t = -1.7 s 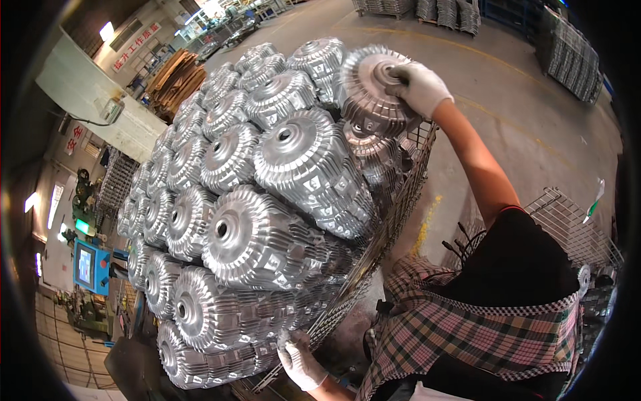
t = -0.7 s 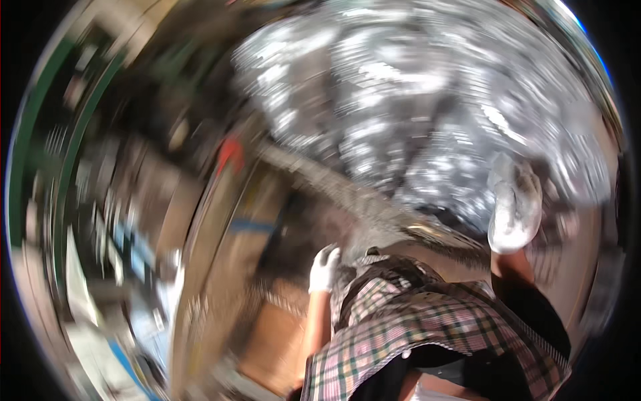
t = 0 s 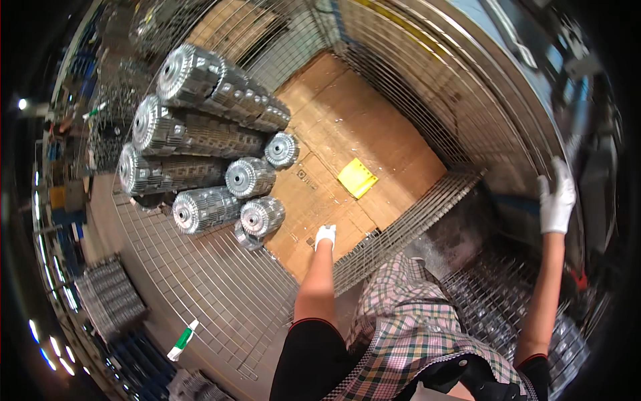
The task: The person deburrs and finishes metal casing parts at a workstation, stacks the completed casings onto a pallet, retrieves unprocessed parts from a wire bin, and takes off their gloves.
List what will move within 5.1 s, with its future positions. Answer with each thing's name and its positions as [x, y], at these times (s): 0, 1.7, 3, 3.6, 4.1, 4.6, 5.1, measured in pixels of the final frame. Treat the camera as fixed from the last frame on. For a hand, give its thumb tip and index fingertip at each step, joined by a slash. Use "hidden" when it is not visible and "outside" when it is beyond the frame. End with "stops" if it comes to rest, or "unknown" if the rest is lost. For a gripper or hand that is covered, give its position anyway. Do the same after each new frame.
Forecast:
finned round metal casing: [281, 149] [386, 207] [612, 208] hidden hidden hidden hidden
left hand: [330, 225]/[330, 231] [372, 211]/[380, 211] [587, 239]/[601, 223] [591, 230]/[606, 216] [596, 230]/[609, 214] unknown
right hand: [546, 178]/[555, 160] [525, 93]/[532, 85] [602, 216]/[602, 207] unknown

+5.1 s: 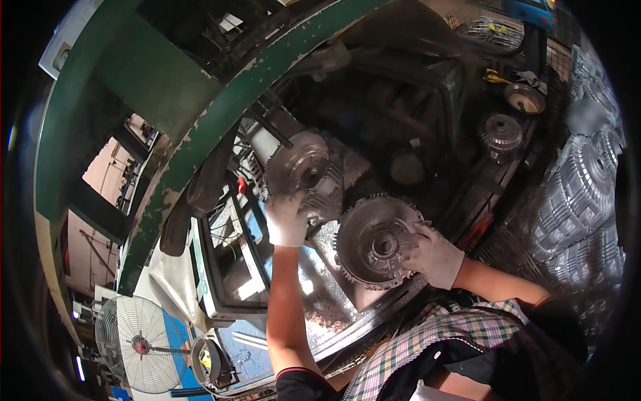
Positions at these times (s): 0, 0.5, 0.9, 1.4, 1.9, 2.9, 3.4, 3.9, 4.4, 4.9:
finned round metal casing: [303, 174] [293, 161] [295, 163] [295, 163] [298, 159] [298, 167] stops
small brush: [421, 157] [421, 157] [421, 157] [421, 157] [421, 157] [421, 157] [420, 154] [429, 173] [323, 104] [321, 117]
left hand: [316, 211]/[302, 194] [290, 193]/[282, 178] [287, 201]/[283, 182] [279, 203]/[279, 188] [304, 183]/[296, 168] [309, 189]/[289, 173] [311, 179]/[298, 172] [314, 210]/[298, 197] [355, 306]/[350, 302] [364, 304]/[362, 299]
right hand: [416, 270]/[403, 265] [412, 283]/[403, 254] [427, 262]/[427, 238] [442, 250]/[442, 230] [454, 244]/[454, 231] [471, 243]/[469, 236] [435, 181]/[423, 168] [434, 176]/[430, 169] [348, 101]/[345, 93] [331, 104]/[334, 94]

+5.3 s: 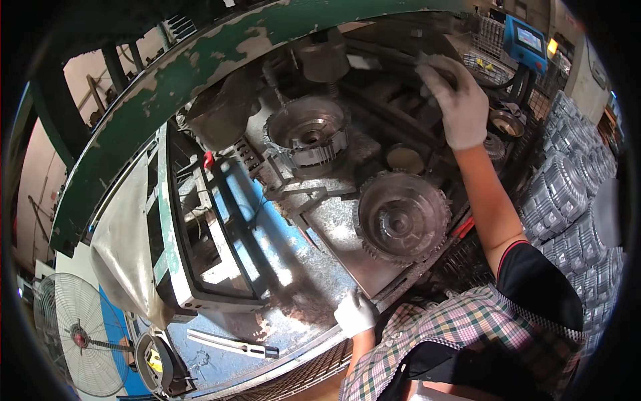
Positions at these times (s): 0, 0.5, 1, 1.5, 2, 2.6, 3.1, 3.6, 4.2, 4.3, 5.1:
finned round metal casing: [402, 218] [402, 218] [402, 218] [402, 218] [402, 218] [401, 212] [512, 236] [599, 288] hidden hidden hidden
small brush: [389, 63] [293, 77] [327, 129] [369, 99] [423, 155] [432, 152] hidden hidden hidden hidden hidden
left hand: [358, 294]/[355, 290] [356, 294]/[353, 290] [355, 296]/[352, 293] [350, 297]/[346, 294] [344, 285]/[332, 278] [413, 268]/[397, 242] [471, 233]/[482, 227] [597, 267]/[593, 268] [584, 319]/[581, 317] [580, 316]/[577, 314] [565, 330]/[563, 326]
right hand: [416, 73]/[414, 62] [285, 76]/[292, 72] [342, 145]/[337, 127] [408, 94]/[404, 91] [425, 168]/[415, 153] [452, 226]/[454, 217] [531, 271]/[538, 249] unknown

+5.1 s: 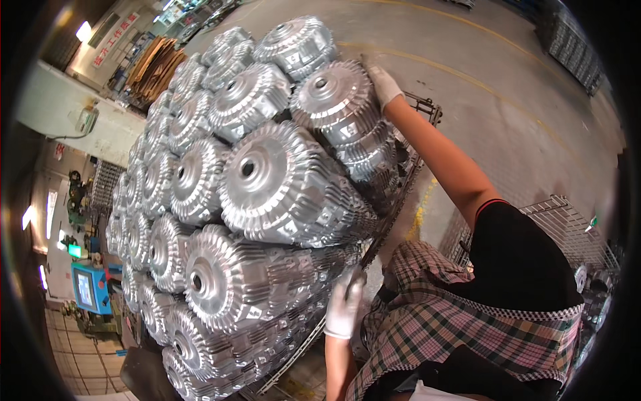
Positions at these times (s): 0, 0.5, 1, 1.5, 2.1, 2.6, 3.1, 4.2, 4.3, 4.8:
finned round metal casing: [337, 102] [330, 118] [327, 102] hidden hidden hidden hidden hidden hidden hidden
finned round metal casing: hidden hidden hidden hidden [533, 290] [533, 290] [531, 284] outside outside outside
left hand: [358, 283]/[355, 270] [373, 172]/[329, 159] [391, 249]/[382, 242] [396, 349]/[396, 346] [485, 329]/[487, 319] [521, 293]/[526, 282] [527, 280]/[532, 271] outside outside outside
right hand: [363, 67]/[359, 59] [368, 70]/[351, 84] [424, 75]/[385, 65] outside outside outside unknown

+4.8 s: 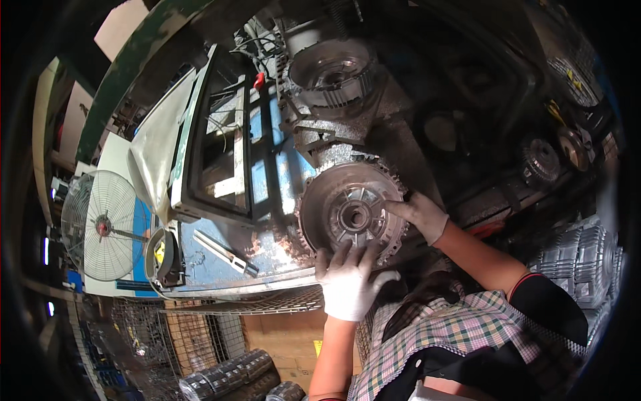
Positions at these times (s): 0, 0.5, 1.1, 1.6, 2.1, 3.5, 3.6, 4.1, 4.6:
finned round metal casing: [332, 76] [331, 75] [361, 76] [441, 176] [405, 186] stops
finned round metal casing: [353, 212] [350, 210] [349, 209] [334, 164] [346, 75] [344, 74] stops
small brush: hidden hidden hidden hidden [474, 121] [463, 127] [463, 135] [456, 83] outside
left hand: [388, 269]/[366, 247] [359, 270]/[357, 245] [376, 265]/[364, 241] [333, 213]/[321, 197] [361, 121]/[341, 98] [327, 101]/[313, 80] [309, 111]/[293, 93] [321, 255]/[315, 246] [336, 263]/[330, 254]
right hand: [386, 208]/[380, 198] [340, 103]/[336, 75] [380, 117]/[380, 81] [453, 229]/[452, 209] [419, 239]/[404, 218] [460, 160]/[454, 142] [458, 156]/[454, 143] [473, 99]/[477, 91] outside

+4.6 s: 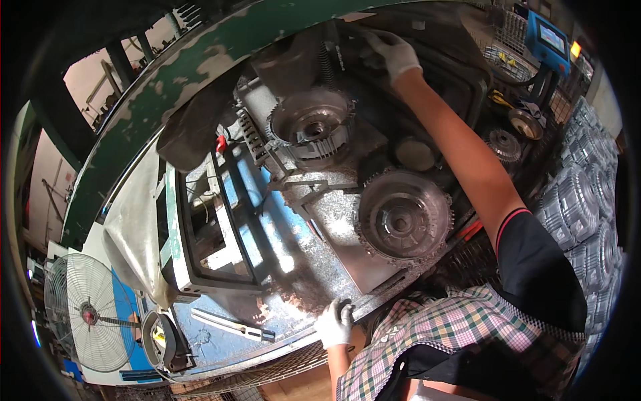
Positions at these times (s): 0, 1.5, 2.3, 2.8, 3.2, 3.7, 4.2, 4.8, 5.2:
finned round metal casing: [404, 217] [404, 217] [398, 219] [401, 221] [460, 232] [574, 308] hidden hidden hidden
small brush: [356, 32] [320, 132] [435, 157] [446, 150] hidden hidden hidden hidden hidden
left hand: [347, 307]/[337, 300] [340, 301]/[336, 295] [400, 276]/[397, 253] [412, 272]/[394, 254] [442, 244]/[456, 228] [579, 317]/[580, 307] [569, 340]/[570, 330] [549, 331]/[550, 325] [527, 295]/[526, 289]
right hand: [364, 36]/[362, 34] [327, 148]/[323, 126] [441, 175]/[431, 159] [446, 244]/[450, 235] [488, 286]/[500, 272] unknown

